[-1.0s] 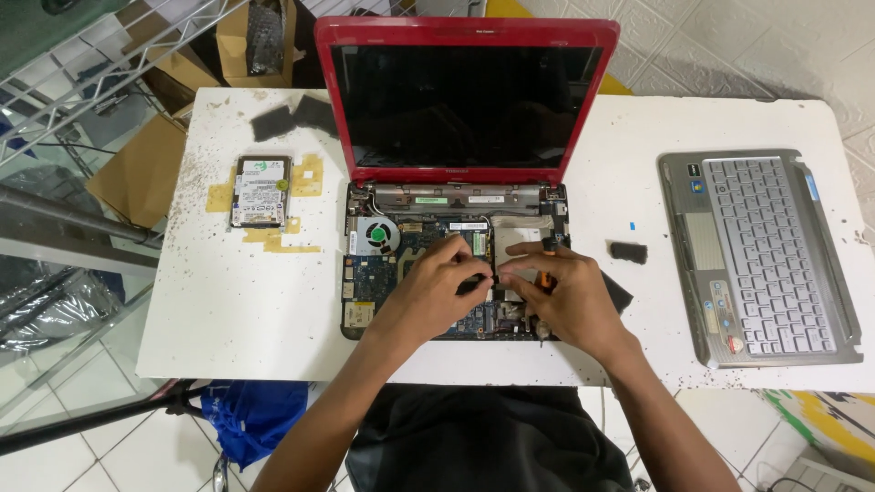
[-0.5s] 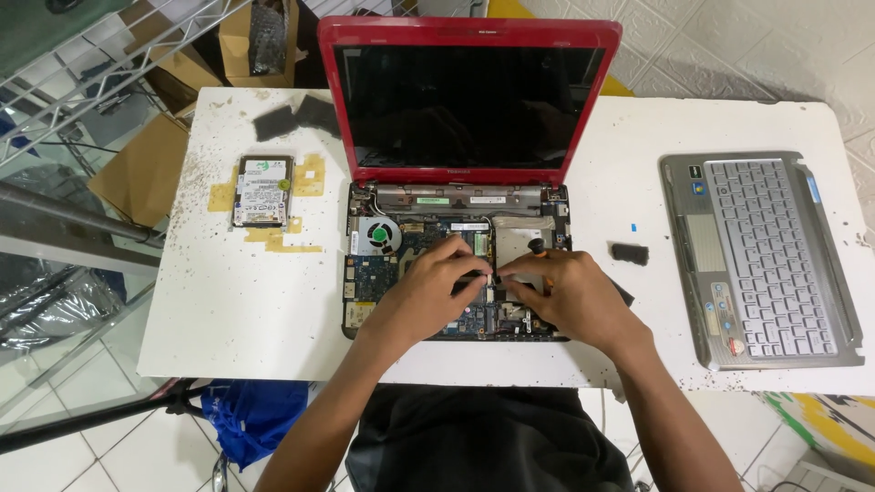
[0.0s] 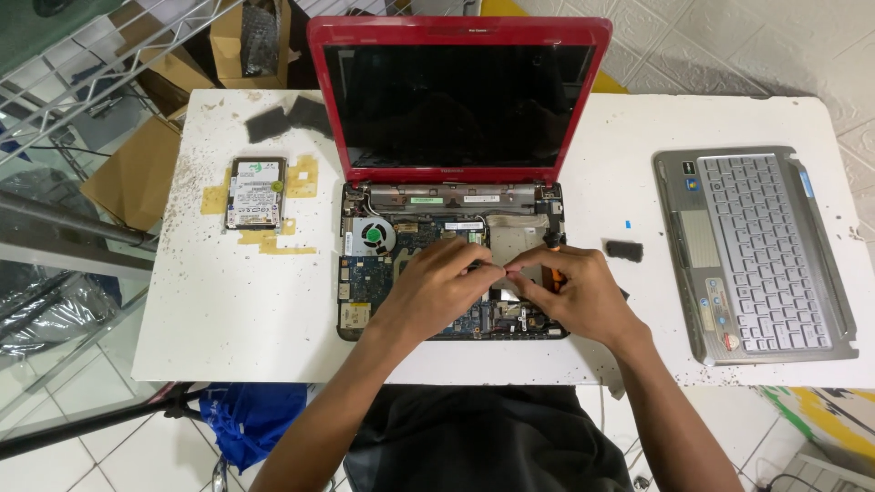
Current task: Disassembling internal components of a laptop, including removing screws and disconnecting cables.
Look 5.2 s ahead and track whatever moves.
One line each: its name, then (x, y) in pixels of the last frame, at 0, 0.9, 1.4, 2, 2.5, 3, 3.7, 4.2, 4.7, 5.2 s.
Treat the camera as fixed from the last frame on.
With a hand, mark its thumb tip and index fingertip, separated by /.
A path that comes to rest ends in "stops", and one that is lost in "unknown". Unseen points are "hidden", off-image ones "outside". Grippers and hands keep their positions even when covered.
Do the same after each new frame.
orange and black screwdriver: (555, 267) (544, 275) (553, 273) (560, 271) (551, 261) (539, 255) (556, 259) (551, 264) (549, 260) (664, 257)
left hand: (494, 275)/(492, 278) (494, 284)/(492, 286) (481, 282)/(484, 282) (497, 285)/(507, 277) (483, 284)/(491, 278) (479, 273)/(482, 273) (497, 275)/(489, 280) (496, 278)/(488, 279) (495, 279)/(487, 288) (300, 196)/(262, 163)
right hand: (511, 282)/(508, 270) (512, 294)/(516, 292) (520, 289)/(523, 289) (517, 294)/(520, 290) (510, 289)/(509, 277) (506, 285)/(503, 277) (517, 288)/(509, 274) (514, 283)/(512, 272) (516, 285)/(515, 275) (607, 255)/(606, 238)

